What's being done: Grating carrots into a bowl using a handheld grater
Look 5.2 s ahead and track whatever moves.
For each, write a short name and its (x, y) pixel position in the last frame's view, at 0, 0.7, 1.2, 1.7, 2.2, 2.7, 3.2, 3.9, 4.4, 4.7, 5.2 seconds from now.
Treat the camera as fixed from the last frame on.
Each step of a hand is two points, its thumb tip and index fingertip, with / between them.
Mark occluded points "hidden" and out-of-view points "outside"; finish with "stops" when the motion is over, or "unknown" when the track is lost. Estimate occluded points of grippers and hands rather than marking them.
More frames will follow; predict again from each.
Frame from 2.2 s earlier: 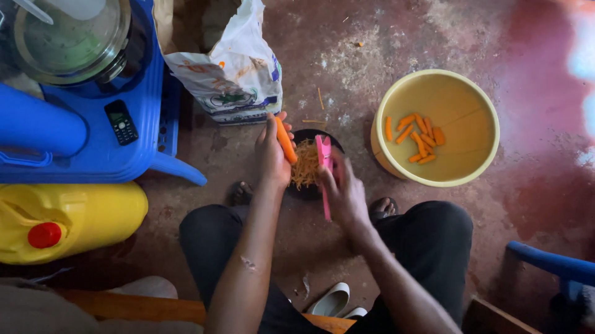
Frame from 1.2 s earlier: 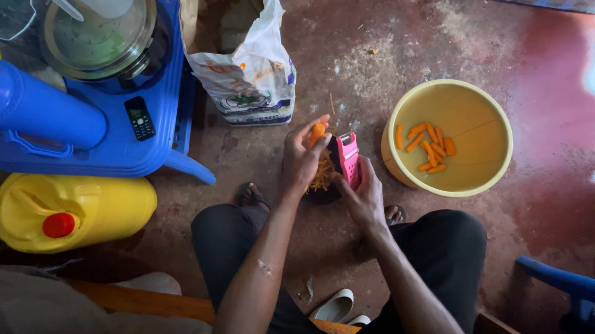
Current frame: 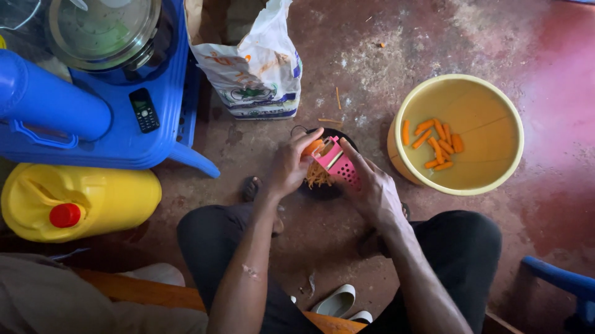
pink handheld grater: (338, 163) (351, 161) (354, 157) (364, 170) (408, 162) (385, 167) (370, 194) (358, 229) (362, 234) (358, 205) (374, 188)
slender carrot: (312, 148) (307, 141) (321, 147) (346, 153) hidden hidden hidden hidden hidden hidden hidden
black bowl of carrot shreds: (325, 164) (325, 164) (325, 164) (325, 164) (325, 164) (325, 164) (326, 167) (320, 188) (339, 183) (336, 157) (330, 160)
left hand: (316, 158)/(325, 129) (317, 143)/(315, 124) (329, 142)/(318, 125) (346, 155)/(329, 135) (336, 146)/(320, 125) (299, 105)/(294, 93) (286, 89)/(286, 77) (281, 85)/(281, 76) (271, 80)/(273, 72) (275, 82)/(276, 73) (292, 80)/(295, 75)
right hand: (330, 180)/(343, 140) (333, 178)/(355, 137) (345, 171)/(355, 162) (354, 169)/(353, 170) (398, 153)/(396, 157) (371, 172)/(371, 174) (360, 192)/(357, 198) (346, 220)/(348, 224) (361, 224)/(358, 221) (350, 194)/(351, 192) (366, 189)/(368, 193)

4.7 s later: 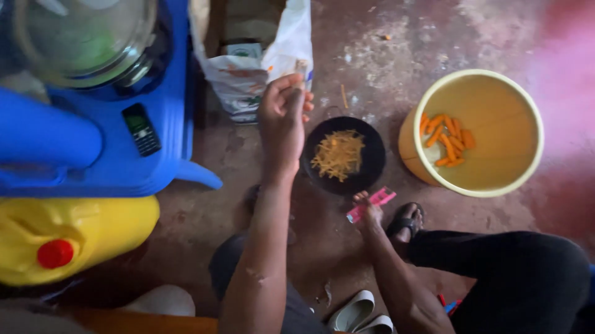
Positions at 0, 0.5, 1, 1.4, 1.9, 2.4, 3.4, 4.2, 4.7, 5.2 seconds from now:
pink handheld grater: (370, 205) (391, 189) (420, 145) (429, 160) (410, 183) (414, 166) (403, 143) stops
pale yellow plastic basin: (475, 133) (475, 133) (478, 129) (469, 128) (451, 156) stops
white printed paper sack: (253, 58) (253, 58) (253, 58) (253, 58) (257, 43) (264, 41) stops
left hand: (302, 90)/(301, 78) (323, 87)/(323, 80) (343, 94)/(342, 93) (287, 71)/(249, 47) (281, 138)/(280, 131) (283, 81)/(269, 47) (381, 144)/(378, 128) (356, 128)/(351, 148) (350, 111)/(359, 127) (360, 107)/(359, 110)
right hand: (361, 194)/(362, 191) (382, 190)/(384, 194) (414, 157)/(424, 151) (423, 168)/(432, 169) (405, 200)/(410, 193) (404, 179)/(407, 182) (389, 147)/(400, 147) (384, 152)/(404, 118) (381, 157)/(396, 107) (388, 160)/(403, 109)

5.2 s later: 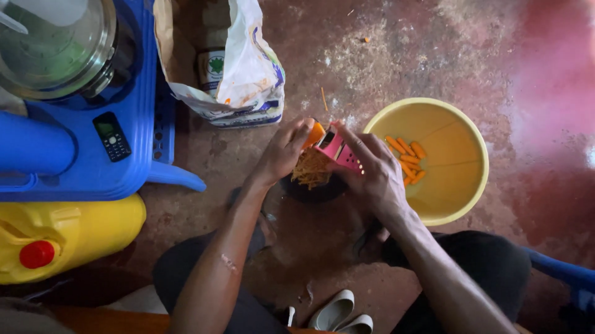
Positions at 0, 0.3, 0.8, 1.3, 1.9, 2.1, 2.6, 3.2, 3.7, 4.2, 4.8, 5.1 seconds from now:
pink handheld grater: (338, 149) (336, 154) (334, 152) (335, 160) (328, 154) (335, 159) (327, 152) (331, 153) (333, 155) (330, 154) (315, 158) (314, 150)
thick carrot: (313, 135) (304, 132) (306, 137) (282, 123) (303, 139) (276, 124) (302, 136) (305, 142) (296, 137) (299, 140) (287, 122) (295, 114)
left hand: (311, 117)/(316, 119) (298, 114)/(311, 128) (307, 119)/(320, 131) (274, 102)/(295, 119) (301, 115)/(314, 133) (268, 100)/(290, 121) (304, 119)/(314, 134) (303, 122)/(311, 140) (290, 109)/(304, 136) (296, 111)/(304, 136) (271, 99)/(296, 113) (277, 94)/(307, 103)
right hand: (326, 168)/(339, 120) (326, 175)/(332, 130) (321, 169)/(330, 122) (328, 176)/(330, 133) (324, 174)/(326, 131) (327, 178)/(333, 136) (319, 172)/(325, 130) (322, 173)/(326, 129) (325, 174)/(331, 130) (324, 174)/(326, 129) (308, 176)/(313, 130) (308, 159)/(317, 120)

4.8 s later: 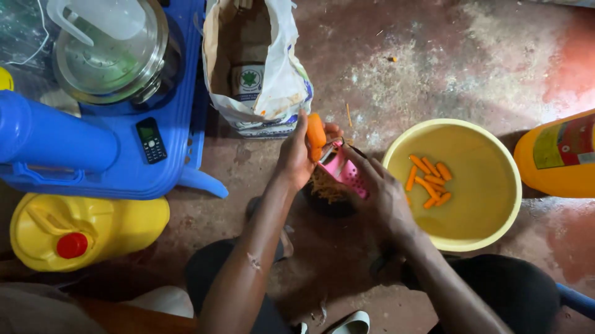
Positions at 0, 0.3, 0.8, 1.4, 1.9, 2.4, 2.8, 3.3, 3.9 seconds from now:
pink handheld grater: (343, 171) (343, 163) (337, 181) (337, 181) (340, 180) (338, 177) (342, 209) (315, 259) (321, 266)
thick carrot: (316, 135) (325, 127) (315, 127) (318, 129) (317, 130) (315, 136) (300, 133) (319, 148) (380, 204)
left hand: (302, 112)/(325, 127) (308, 107)/(336, 118) (291, 106)/(320, 117) (294, 108)/(327, 115) (301, 113)/(325, 114) (306, 111)/(324, 116) (294, 109)/(303, 112) (328, 129)/(327, 126) (383, 215)/(379, 199)
right hand: (336, 188)/(343, 144) (337, 172)/(348, 134) (336, 177)/(336, 148) (333, 182)/(339, 151) (333, 183)/(339, 152) (330, 196)/(341, 155) (337, 208)/(337, 202) (326, 270)/(325, 248) (329, 274)/(326, 254)

